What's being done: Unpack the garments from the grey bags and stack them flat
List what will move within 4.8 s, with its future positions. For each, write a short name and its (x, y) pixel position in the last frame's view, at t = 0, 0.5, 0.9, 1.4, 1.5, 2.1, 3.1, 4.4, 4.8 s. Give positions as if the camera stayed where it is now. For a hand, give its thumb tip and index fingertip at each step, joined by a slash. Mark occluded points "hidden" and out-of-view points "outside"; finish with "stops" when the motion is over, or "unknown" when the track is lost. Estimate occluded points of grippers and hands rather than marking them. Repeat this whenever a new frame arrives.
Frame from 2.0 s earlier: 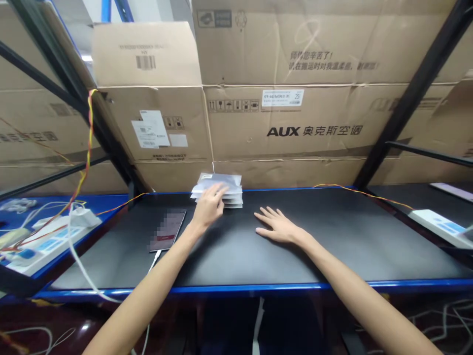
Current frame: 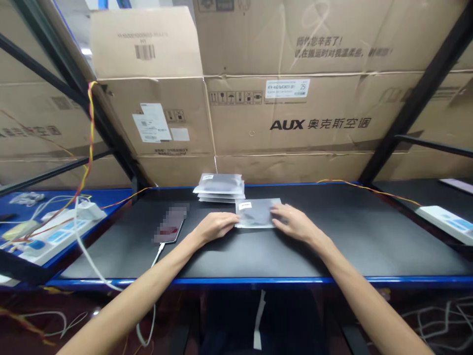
grey plastic bag: (259, 213) (265, 211) (265, 212) (257, 212) (257, 212) (256, 212) (261, 209) (268, 193) (270, 193)
navy blue garment: hidden hidden hidden hidden hidden hidden (268, 227) (264, 241) (265, 230)
left hand: (233, 224)/(240, 224) (241, 229)/(245, 228) (237, 226)/(242, 227) (223, 216)/(230, 216) (221, 215)/(231, 214) (250, 236)/(260, 229) (257, 229)/(264, 228) (248, 244)/(256, 243) (246, 234)/(257, 225)
right hand: (274, 221)/(268, 214) (251, 233)/(246, 233) (262, 229)/(254, 230) (288, 228)/(281, 229) (287, 228)/(281, 229) (282, 230)/(278, 233) (288, 227)/(286, 232) (282, 204)/(280, 200) (287, 214)/(282, 212)

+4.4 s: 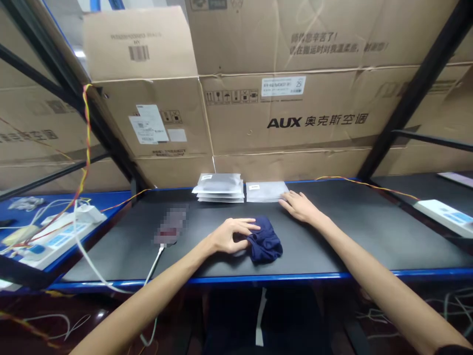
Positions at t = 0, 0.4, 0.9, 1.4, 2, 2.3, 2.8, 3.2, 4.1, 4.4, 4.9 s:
navy blue garment: (264, 240) (265, 229) (268, 224) (263, 228) (266, 229) (266, 229) (250, 229) (251, 229) (246, 241) (246, 242) (253, 242)
left hand: (248, 243)/(255, 242) (246, 233)/(256, 223) (264, 231)/(264, 231) (232, 223)/(238, 222) (262, 237)/(256, 228) (249, 222)/(249, 222) (201, 231)/(201, 230) (217, 224)/(220, 218) (211, 265)/(217, 269) (215, 259)/(215, 266) (235, 223)/(241, 218)
right hand: (281, 202)/(279, 198) (286, 212)/(281, 210) (274, 233)/(275, 214) (292, 235)/(281, 219) (296, 234)/(284, 219) (297, 235)/(284, 219) (300, 234)/(286, 219) (298, 234)/(286, 223) (310, 268)/(298, 270) (307, 269)/(298, 269) (294, 226)/(282, 219)

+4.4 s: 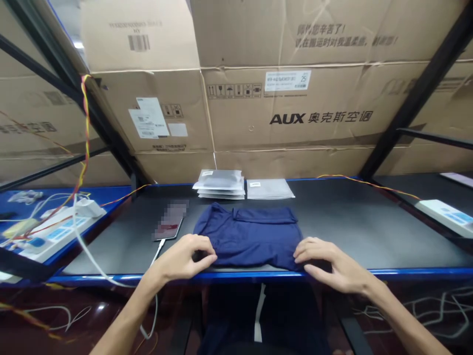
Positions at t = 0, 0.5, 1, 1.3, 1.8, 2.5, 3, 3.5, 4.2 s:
grey plastic bag: (220, 179) (220, 179) (220, 179) (220, 179) (220, 179) (220, 179) (224, 179) (260, 215) (259, 215)
left hand: (215, 255)/(215, 261) (235, 220)/(241, 215) (239, 199)/(241, 199) (239, 202)/(241, 202) (246, 240)/(252, 218) (239, 220)/(245, 208) (220, 190)/(228, 179) (254, 226)/(267, 218) (228, 221)/(234, 223)
right hand: (307, 266)/(298, 266) (294, 223)/(282, 216) (286, 198)/(282, 197) (284, 200)/(282, 198) (268, 237)/(261, 216) (268, 237)/(261, 216) (270, 235)/(262, 215) (287, 217)/(280, 210) (288, 217)/(281, 209)

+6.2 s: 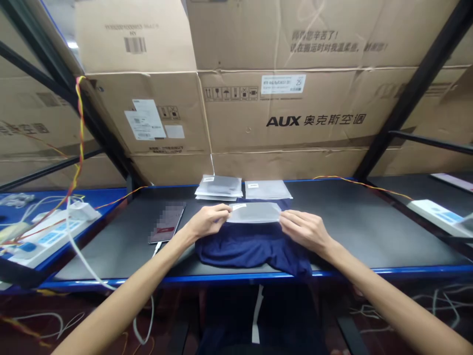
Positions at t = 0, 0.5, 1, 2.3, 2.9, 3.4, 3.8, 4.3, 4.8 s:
grey plastic bag: (255, 212) (253, 213) (255, 214) (253, 211) (262, 202) (265, 190) stops
black garment: hidden hidden (256, 228) (257, 247) (256, 246) (257, 246) (256, 235) (269, 225) (268, 226)
left hand: (225, 217)/(231, 221) (223, 217)/(235, 217) (253, 233)/(259, 213) (231, 248)/(255, 253) (233, 248)/(252, 251) (233, 248)/(252, 251) (241, 234)/(255, 231) (264, 237)/(273, 222) (248, 230)/(263, 224)
right hand: (284, 222)/(279, 222) (284, 226)/(281, 228) (279, 234)/(276, 236) (280, 226)/(268, 223) (289, 205)/(279, 203) (289, 196)/(282, 194) (285, 200)/(280, 194) (289, 226)/(278, 216) (293, 230)/(283, 217)

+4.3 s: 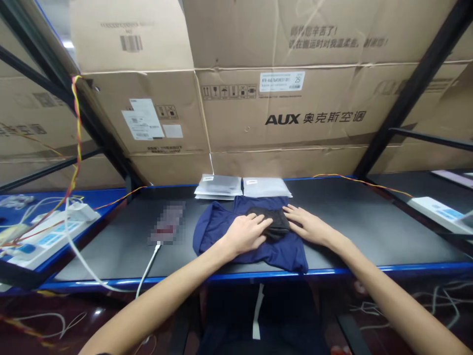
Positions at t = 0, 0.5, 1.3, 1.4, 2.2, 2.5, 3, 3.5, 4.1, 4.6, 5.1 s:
black garment: (268, 224) (267, 225) (279, 222) (278, 222) (266, 221) (265, 222) (265, 222) (251, 221) (252, 221) (252, 222) (250, 233)
left hand: (264, 236)/(272, 221) (248, 229)/(263, 224) (288, 241)/(284, 228) (292, 240)/(284, 229) (242, 221)/(244, 211) (237, 224)/(237, 215) (257, 232)/(251, 227) (206, 212)/(206, 210) (220, 215)/(225, 210) (219, 220)/(223, 219) (214, 246)/(214, 254)
right hand: (288, 224)/(278, 215) (293, 229)/(283, 215) (299, 219)/(290, 211) (298, 219)/(289, 210) (294, 229)/(289, 213) (294, 229)/(289, 212) (294, 229)/(289, 213) (294, 229)/(289, 212) (294, 227)/(288, 211) (298, 230)/(294, 229) (296, 259)/(289, 258)

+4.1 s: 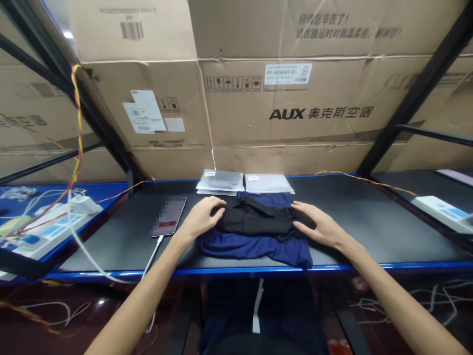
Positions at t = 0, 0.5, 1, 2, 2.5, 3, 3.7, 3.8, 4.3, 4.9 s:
black garment: (254, 217) (254, 218) (251, 228) (257, 225) (257, 225) (257, 228) (256, 232) stops
left hand: (222, 210)/(227, 206) (221, 215)/(225, 214) (216, 241)/(216, 248) (244, 194)/(244, 192) (244, 208)/(246, 202) (249, 231)/(254, 211) (249, 234)/(255, 214) (249, 234)/(255, 214) (250, 235)/(255, 215) (219, 188)/(228, 178)
right hand: (297, 224)/(291, 208) (300, 226)/(297, 226) (298, 255)/(291, 254) (289, 193)/(288, 194) (284, 197)/(282, 196) (269, 235)/(262, 213) unknown

